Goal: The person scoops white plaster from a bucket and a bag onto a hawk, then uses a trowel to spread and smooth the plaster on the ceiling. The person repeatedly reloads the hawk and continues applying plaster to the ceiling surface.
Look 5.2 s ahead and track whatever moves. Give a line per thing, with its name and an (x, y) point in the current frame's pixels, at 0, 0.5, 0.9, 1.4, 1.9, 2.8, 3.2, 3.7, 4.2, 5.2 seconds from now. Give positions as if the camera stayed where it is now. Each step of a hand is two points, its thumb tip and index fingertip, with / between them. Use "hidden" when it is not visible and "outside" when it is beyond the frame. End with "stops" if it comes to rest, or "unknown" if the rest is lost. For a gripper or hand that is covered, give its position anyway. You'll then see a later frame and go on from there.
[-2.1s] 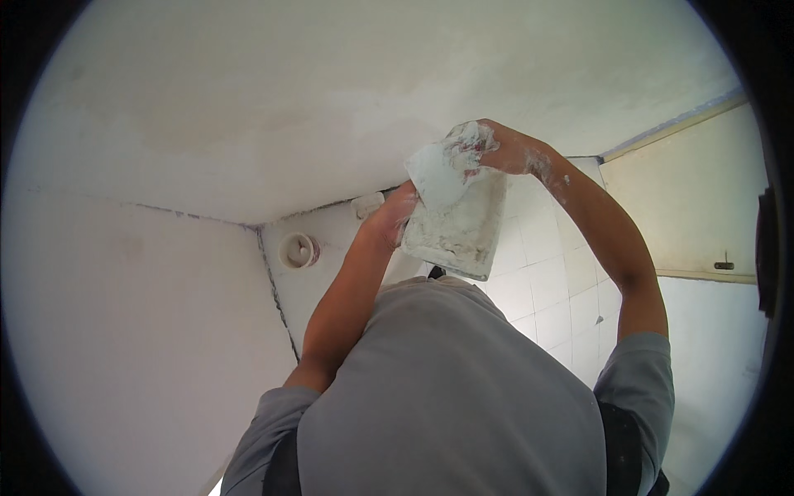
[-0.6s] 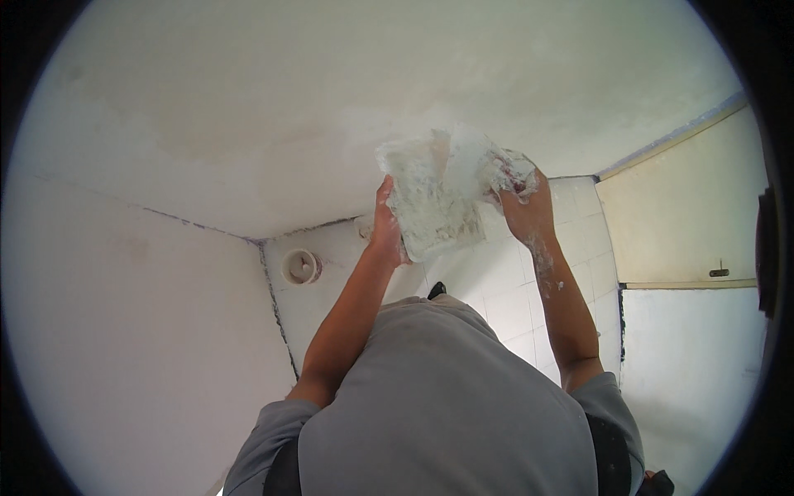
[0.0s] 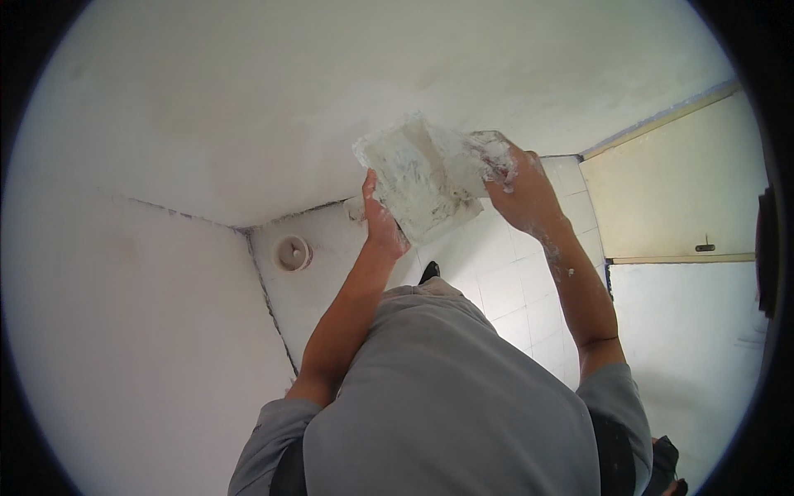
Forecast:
rectangular white plastic plaster tray: (417, 181) (386, 196) (381, 188) (376, 175) (369, 172) (372, 191) (312, 231) (319, 273) (328, 264) (334, 275)
flat plaster-covered scraper: (469, 161) (418, 247) (436, 245) (449, 234) (453, 164) (442, 134) (390, 171) (399, 229) (409, 170) (405, 161)
left hand: (371, 168)/(418, 156) (349, 199)/(391, 177) (343, 187)/(382, 169) (336, 175)/(371, 152) (327, 177)/(364, 149) (328, 201)/(362, 171) (271, 243)/(301, 215) (280, 282)/(298, 268) (286, 275)/(300, 260) (300, 298)/(313, 280)
right hand: (491, 177)/(483, 139) (455, 263)/(437, 253) (473, 262)/(455, 251) (480, 237)/(469, 231) (475, 156)/(471, 141) (455, 149)/(453, 131) (415, 175)/(408, 173) (411, 238)/(406, 233) (410, 179)/(414, 175) (358, 209)/(359, 199)

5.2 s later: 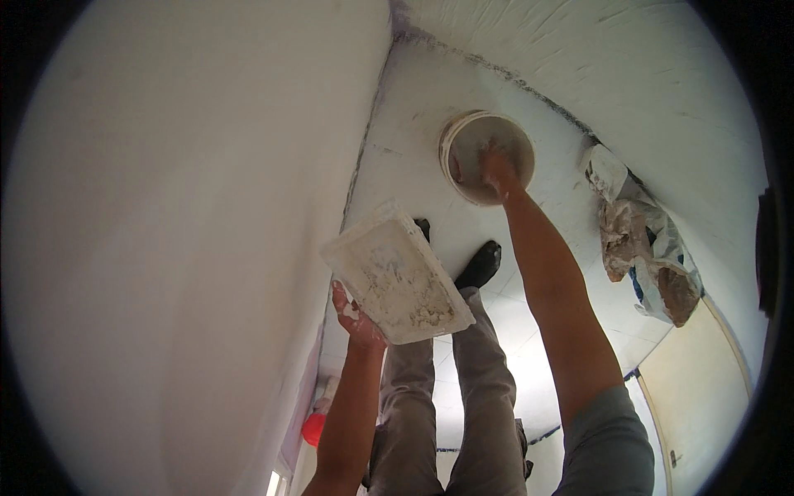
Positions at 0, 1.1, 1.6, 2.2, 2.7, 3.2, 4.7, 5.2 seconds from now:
rectangular white plastic plaster tray: (397, 275) (412, 281) (404, 285) (413, 289) (422, 278) (452, 213) (483, 195) (437, 215)
small plastic cup with dark rim: hidden (485, 177) (484, 172) (473, 185) (501, 183) (579, 322) (568, 275) (555, 208)
left hand: (327, 285)/(361, 257) (342, 287)/(382, 259) (335, 293)/(372, 266) (348, 293)/(386, 269) (363, 275)/(393, 252) (404, 209)/(438, 190) (433, 192)/(474, 172) (375, 219)/(405, 194)
right hand: (478, 160)/(486, 146) (493, 175)/(498, 176) (492, 179)/(495, 179) (485, 165)/(480, 168) (508, 178)/(510, 169) (556, 232)/(563, 210) (567, 227)/(569, 213) (515, 182)/(521, 169)

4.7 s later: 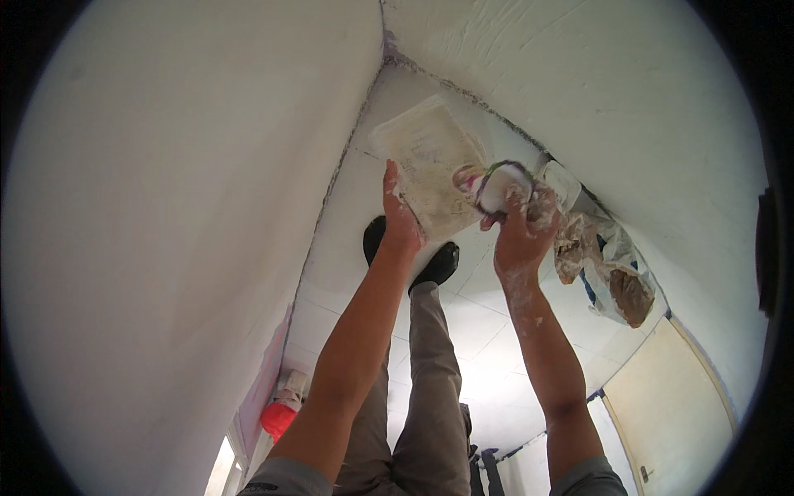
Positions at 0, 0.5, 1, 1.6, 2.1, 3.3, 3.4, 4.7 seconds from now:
rectangular white plastic plaster tray: (434, 167) (390, 188) (401, 200) (437, 178) (488, 178) (479, 412) (491, 409) (551, 396)
flat plaster-covered scraper: (561, 186) (561, 186) (564, 194) (558, 194) (604, 236) outside (520, 495) (593, 446)
small plastic cup with dark rim: (502, 188) (495, 159) (244, 282) (244, 282) (244, 282) (244, 282) (244, 282) hidden
left hand: (388, 161)/(427, 148) (333, 185)/(362, 168) (343, 190)/(361, 178) (394, 164)/(417, 159) (439, 143)/(474, 147) (520, 361)/(551, 369) (538, 359)/(560, 371) (611, 356)/(607, 360)
right hand: (511, 189)/(514, 178) (469, 170)/(475, 159) (549, 202)/(569, 204) (552, 205)/(567, 204) (620, 257)/(599, 226) (511, 431)/(555, 402) (519, 425)/(557, 400) (587, 416)/(610, 396)

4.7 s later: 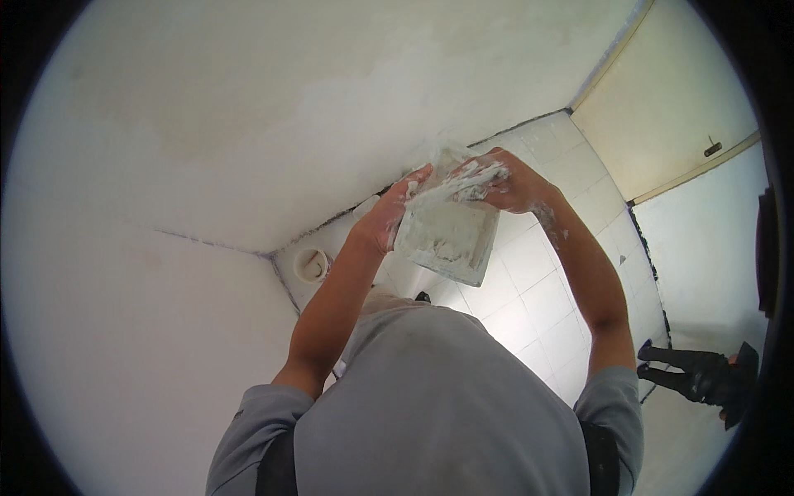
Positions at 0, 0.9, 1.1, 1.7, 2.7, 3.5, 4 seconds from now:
rectangular white plastic plaster tray: (450, 218) (486, 190) (488, 184) (481, 147) (511, 128) (527, 121) (527, 124)
flat plaster-covered scraper: (454, 187) (484, 170) (489, 148) (509, 152) (559, 119) (574, 118) (553, 139)
left hand: (419, 172)/(443, 175) (463, 142)/(479, 146) (463, 136)/(484, 145) (444, 125)/(475, 129) (477, 107)/(503, 107) (495, 96)/(518, 98) (492, 98)/(523, 104)
right hand: (472, 194)/(461, 175) (500, 175)/(488, 143) (504, 163)/(498, 135) (517, 165)/(505, 144) (566, 133)/(554, 113) (580, 122)/(566, 104) (574, 151)/(556, 124)

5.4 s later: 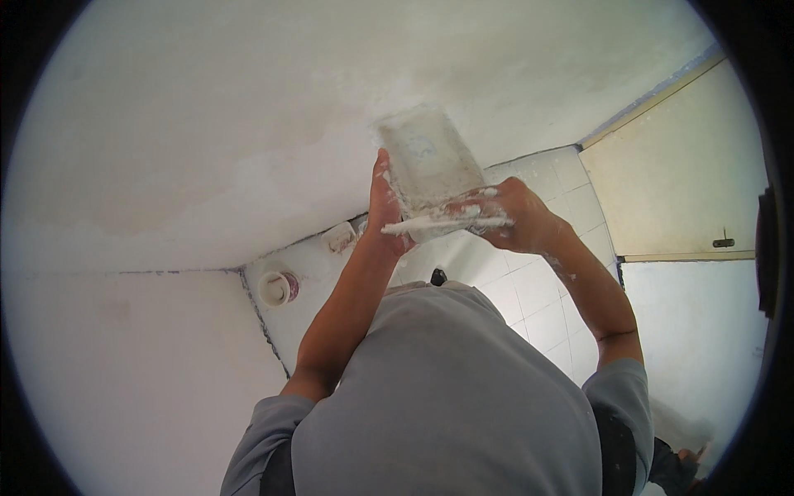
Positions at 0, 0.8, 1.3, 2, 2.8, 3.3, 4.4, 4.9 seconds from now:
rectangular white plastic plaster tray: (431, 167) (432, 167) (436, 166) (429, 160) (433, 165) (448, 171) (430, 158) (418, 149)
flat plaster-covered scraper: (444, 223) (484, 174) (505, 141) (487, 134) (459, 100) (439, 114) (488, 148) (461, 191)
left hand: (378, 148)/(428, 146) (378, 145)/(428, 141) (377, 150)/(428, 139) (370, 156)/(424, 141) (383, 150)/(435, 137) (390, 144)/(440, 141) (382, 138)/(432, 125) (371, 134)/(418, 126)
right hand: (470, 230)/(448, 210) (504, 181)/(477, 161) (509, 164)/(501, 132) (496, 156)/(488, 123) (469, 121)/(459, 89) (460, 136)/(437, 109) (497, 166)/(493, 142) (487, 203)/(466, 183)

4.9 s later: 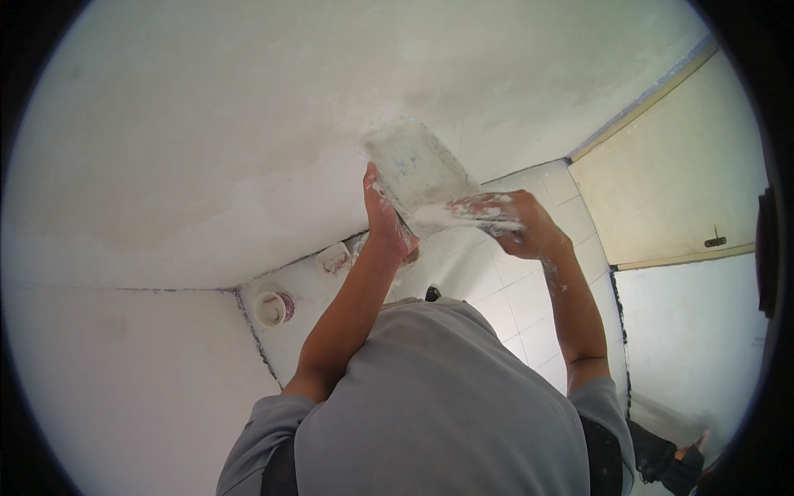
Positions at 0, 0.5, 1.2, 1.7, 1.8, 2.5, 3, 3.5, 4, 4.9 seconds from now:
rectangular white plastic plaster tray: (418, 176) (415, 176) (406, 184) (405, 189) (406, 190) (408, 190) (402, 192) (404, 190) (425, 178) (431, 181)
flat plaster-covered scraper: (459, 217) (470, 193) (481, 148) (452, 176) (430, 156) (455, 174) (450, 190) (447, 197) (470, 196) (475, 163)
left hand: (375, 163)/(417, 153) (368, 161)/(415, 152) (354, 171)/(403, 159) (351, 177)/(399, 165) (353, 178)/(399, 166) (354, 175)/(402, 161) (364, 174)/(411, 162) (361, 179)/(403, 169) (379, 166)/(425, 158) (389, 161)/(429, 152)
right hand: (483, 227)/(463, 210) (489, 204)/(469, 185) (480, 170)/(479, 147) (463, 198)/(443, 167) (445, 180)/(426, 146) (472, 192)/(465, 165) (455, 192)/(451, 176) (451, 216)/(440, 191) (481, 212)/(464, 195) (487, 174)/(481, 159)

